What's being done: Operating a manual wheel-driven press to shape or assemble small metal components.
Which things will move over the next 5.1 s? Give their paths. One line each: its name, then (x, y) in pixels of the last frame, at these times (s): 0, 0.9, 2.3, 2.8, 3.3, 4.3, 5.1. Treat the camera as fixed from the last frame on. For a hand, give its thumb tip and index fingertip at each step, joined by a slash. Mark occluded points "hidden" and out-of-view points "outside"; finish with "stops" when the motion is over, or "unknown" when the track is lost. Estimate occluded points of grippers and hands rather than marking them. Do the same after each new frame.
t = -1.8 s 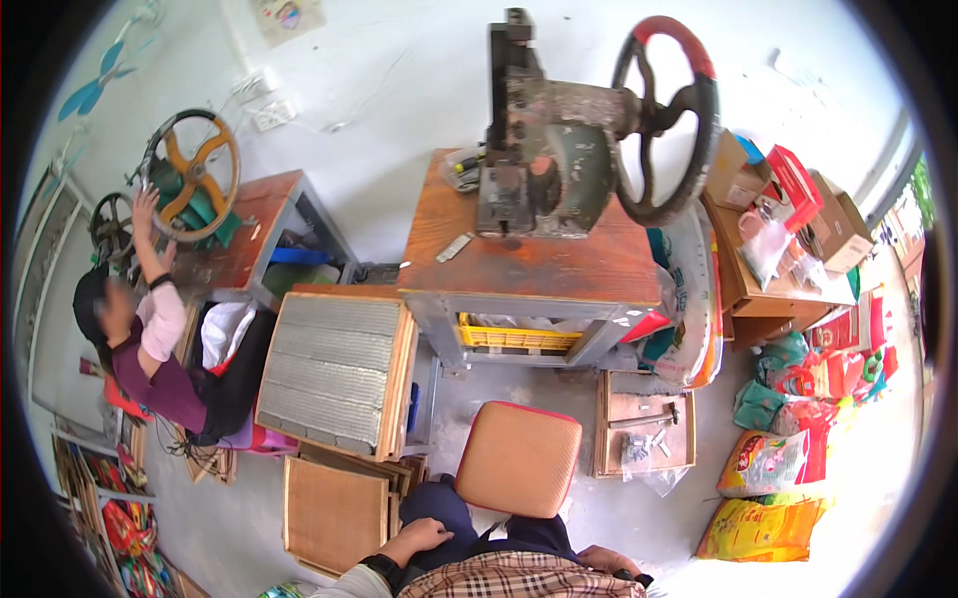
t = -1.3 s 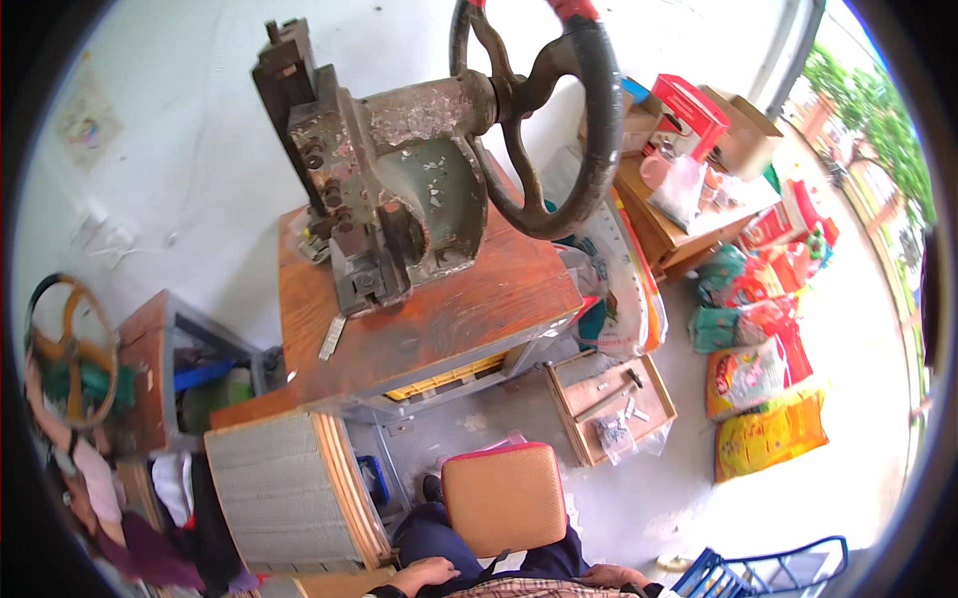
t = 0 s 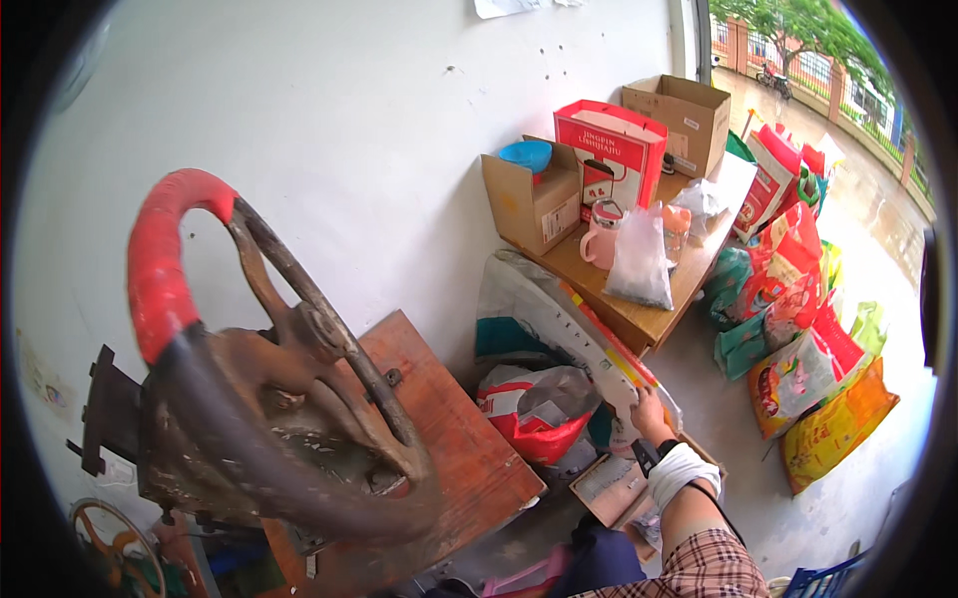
white and teal woven sack: (557, 338) (668, 474) (506, 596) outside outside outside outside
left hand: outside (540, 540)/(533, 528) outside (502, 597)/(502, 586) outside outside outside
right hand: (628, 411)/(637, 391) (765, 497)/(764, 495) (544, 557)/(533, 551) outside/(503, 576) (535, 587)/(538, 585) outside outside

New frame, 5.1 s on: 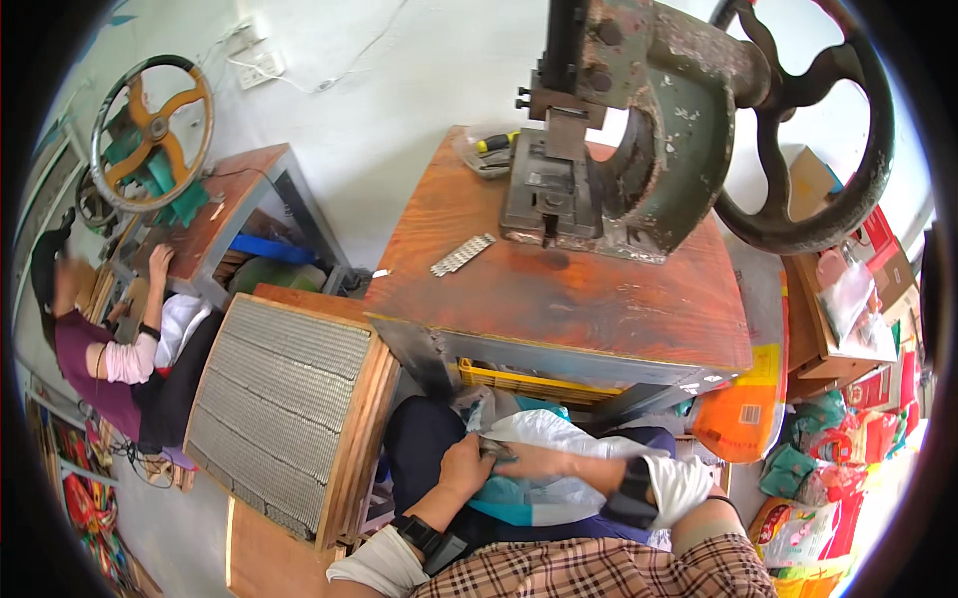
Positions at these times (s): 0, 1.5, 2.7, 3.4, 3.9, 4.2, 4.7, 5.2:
white and teal woven sack: (551, 463) (533, 439) (538, 432) (516, 434) (530, 439) (543, 448) (539, 411) (517, 404)
left hand: (492, 455)/(480, 444) (507, 461)/(497, 443) (457, 384)/(461, 373) (490, 463)/(479, 461) (485, 422)/(481, 412) (472, 394)/(463, 389) (480, 397)/(484, 378) (267, 507)/(236, 503)
right hand: (499, 477)/(495, 460) (622, 429)/(616, 429) (584, 502)/(591, 486) (563, 402)/(582, 378) (566, 453)/(548, 446) (579, 497)/(568, 482) (568, 421)/(567, 396) (541, 432)/(532, 412)

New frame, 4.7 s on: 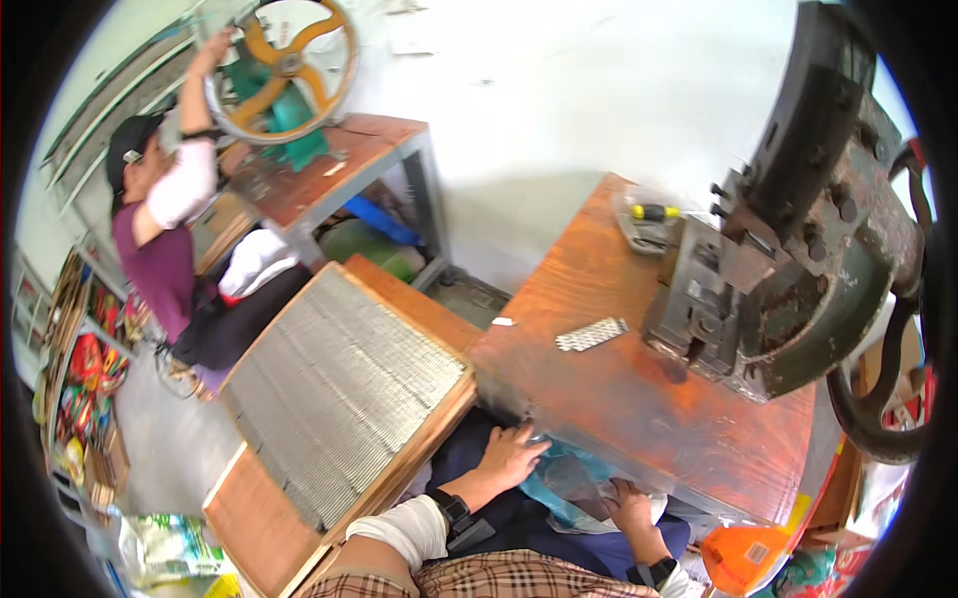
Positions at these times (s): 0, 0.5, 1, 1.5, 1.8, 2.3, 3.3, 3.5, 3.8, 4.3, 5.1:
bunch of ribbed metal strips: hidden (300, 518) (300, 518) (304, 519) (308, 523) (315, 467) (593, 353) (596, 356) (591, 359) (587, 365) (604, 422)
left hand: (535, 459)/(547, 443) (284, 486)/(253, 468) (301, 502)/(291, 486) (299, 523)/(291, 514) (343, 538)/(320, 520) (347, 525)/(331, 510) (341, 521)/(334, 506) (344, 520)/(333, 504) (346, 523)/(336, 512) (332, 520)/(322, 507) (526, 399)/(521, 369)
right hand: (601, 504)/(612, 481) (578, 514)/(579, 493) (431, 515)/(412, 505) (353, 527)/(346, 528) (352, 525)/(340, 526) (326, 479)/(323, 459) (617, 362)/(611, 333) (617, 366)/(617, 338) (611, 368)/(610, 340) (600, 379)/(610, 348) (613, 429)/(611, 408)

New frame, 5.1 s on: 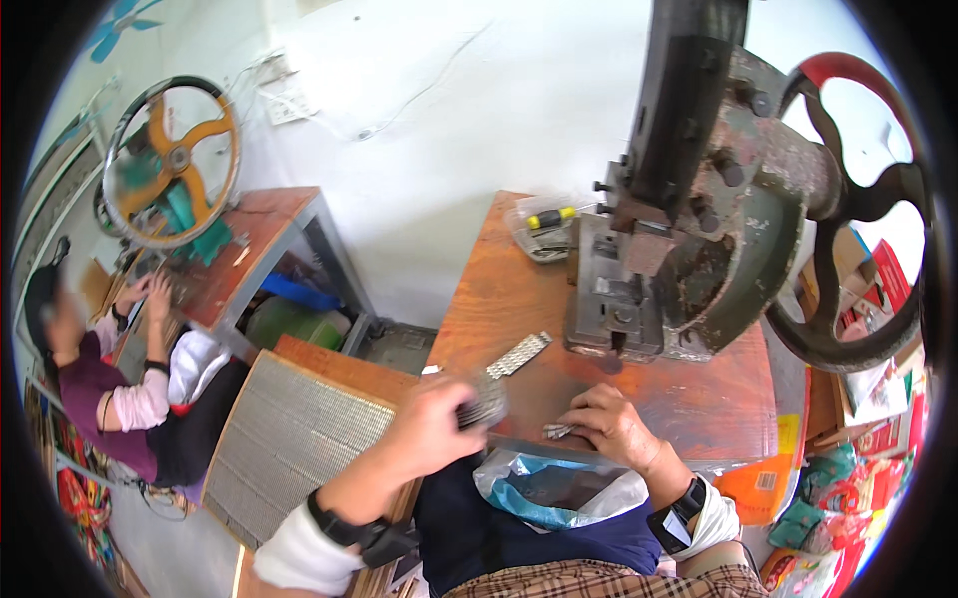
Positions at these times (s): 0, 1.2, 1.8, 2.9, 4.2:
bunch of ribbed metal strips: (561, 431) (570, 410) (574, 408) (580, 402) (602, 287)
left hand: (481, 432)/(467, 406) (530, 376)/(516, 344) (568, 414)/(570, 384) (569, 423)/(570, 378) (594, 275)/(597, 269)
right hand: (575, 431)/(566, 413) (588, 425)/(584, 385) (584, 423)/(589, 370) (581, 422)/(582, 377) (630, 406)/(636, 380)

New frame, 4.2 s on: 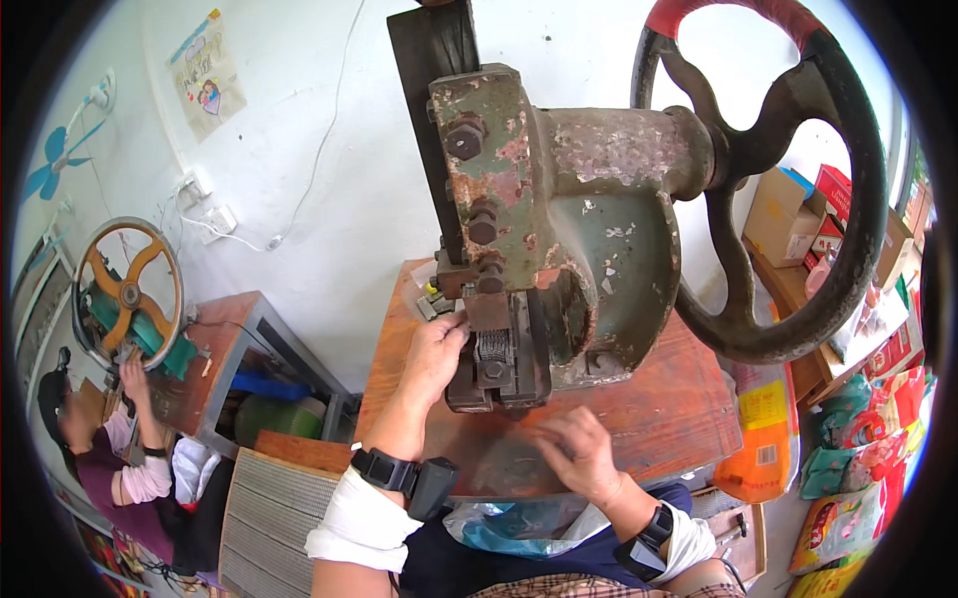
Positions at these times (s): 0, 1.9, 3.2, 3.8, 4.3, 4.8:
bunch of ribbed metal strips: (488, 341) (513, 344) (507, 346) (494, 321) (414, 431) (501, 449)
left hand: (475, 332)/(481, 324) (486, 349)/(489, 316) (480, 354)/(485, 313) (512, 336)/(485, 317) (415, 436)/(411, 426) (504, 469)/(469, 416)
right hand: (535, 449)/(532, 424) outside/(795, 7) (863, 226)/(849, 213) unknown

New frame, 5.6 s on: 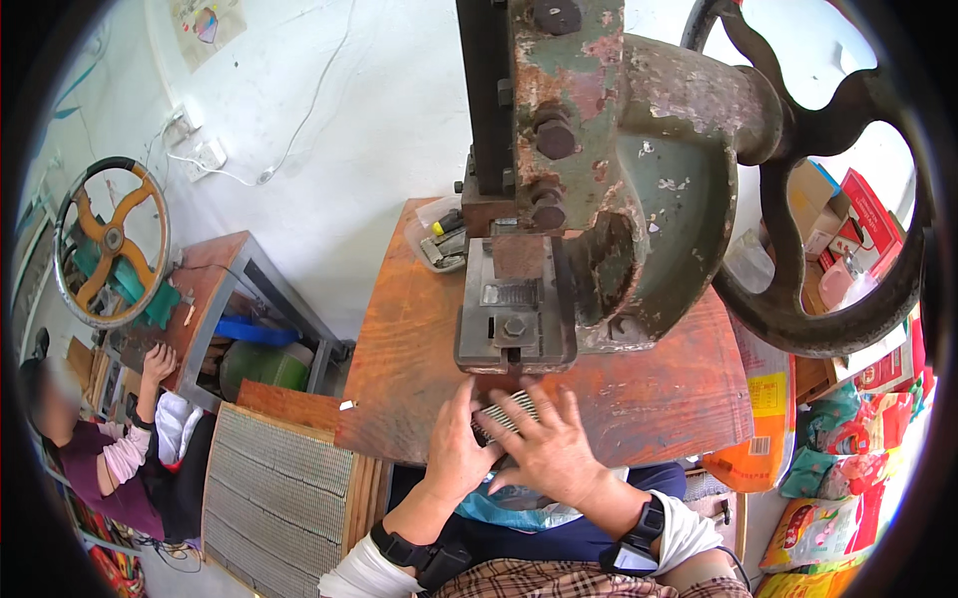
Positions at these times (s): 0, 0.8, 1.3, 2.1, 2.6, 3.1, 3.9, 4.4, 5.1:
white and teal woven sack: (516, 507) (529, 503) (535, 496) (537, 511) (530, 497) (530, 497) (530, 497) (530, 497) (514, 495)
bunch of ribbed metal strips: (504, 416) (445, 439) (427, 477) (528, 506) (528, 506) (528, 506) hidden hidden hidden
left hand: (507, 439)/(471, 375) (407, 411)/(462, 422) (383, 449)/(439, 456) (501, 537)/(508, 496) (426, 565)/(414, 552) (450, 569)/(444, 564) (465, 580)/(454, 577) outside/(309, 591) outside/(312, 593)
right hand: (493, 487)/(483, 416) (567, 551)/(560, 517) (564, 530)/(544, 507) (564, 557)/(557, 551) (644, 569)/(656, 548) (657, 559)/(660, 545) (657, 561)/(663, 548) (637, 513)/(647, 500) (534, 535)/(529, 529)

